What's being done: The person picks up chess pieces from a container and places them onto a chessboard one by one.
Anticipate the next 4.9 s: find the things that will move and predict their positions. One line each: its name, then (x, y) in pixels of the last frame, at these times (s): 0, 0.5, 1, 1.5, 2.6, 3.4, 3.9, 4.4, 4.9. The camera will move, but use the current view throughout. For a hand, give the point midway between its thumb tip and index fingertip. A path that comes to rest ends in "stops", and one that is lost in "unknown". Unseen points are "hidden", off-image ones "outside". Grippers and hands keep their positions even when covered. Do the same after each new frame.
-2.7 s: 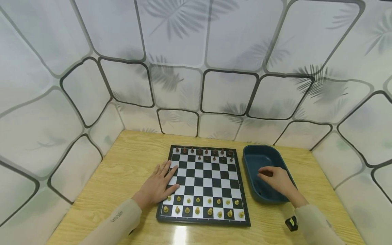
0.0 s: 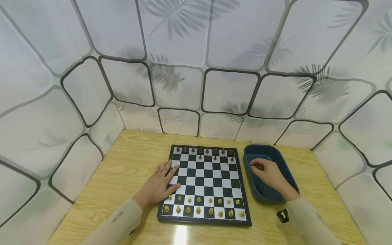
dark brown chess pawn: (252, 165) (237, 157) (218, 153) (202, 151) (192, 156) stops
right hand: (250, 166) (236, 158) (217, 154) (201, 152) (190, 154) (191, 155) (191, 155) (203, 149) (220, 150)

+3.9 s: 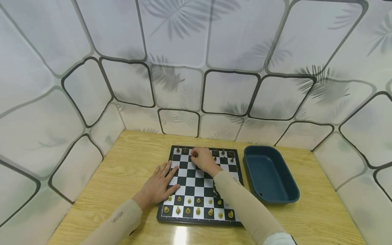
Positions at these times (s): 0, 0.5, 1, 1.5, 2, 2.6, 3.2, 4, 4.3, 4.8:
right hand: (191, 156) (203, 150) (220, 151) (237, 153) (255, 166) (258, 181) (257, 187) (257, 193) stops

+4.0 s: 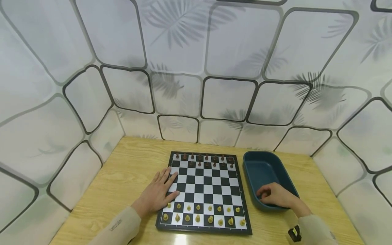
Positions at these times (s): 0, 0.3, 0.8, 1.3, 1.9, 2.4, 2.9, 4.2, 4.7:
dark brown chess pawn: (260, 197) (261, 197) (260, 196) (257, 185) (239, 166) (221, 162) (204, 159) (185, 161) (184, 162)
right hand: (257, 199) (258, 200) (258, 197) (255, 185) (238, 166) (220, 161) (202, 159) (184, 160) (183, 161)

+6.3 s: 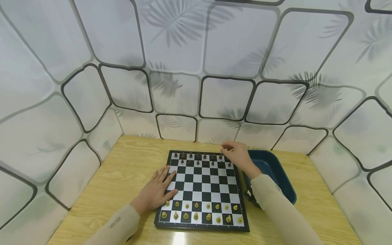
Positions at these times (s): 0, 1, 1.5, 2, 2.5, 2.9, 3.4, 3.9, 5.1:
dark brown chess pawn: (250, 171) (250, 171) (250, 171) (250, 171) (250, 171) (250, 170) (250, 163) (246, 159) (205, 153)
right hand: (221, 147) (247, 164) (246, 170) (245, 173) (246, 173) (246, 172) (249, 164) (244, 159) (203, 152)

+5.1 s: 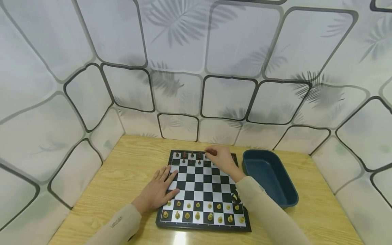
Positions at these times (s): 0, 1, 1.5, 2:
dark brown chess pawn: (206, 152) (180, 152) (177, 156) (176, 159)
right hand: (204, 152) (179, 153) (176, 154) (175, 157)

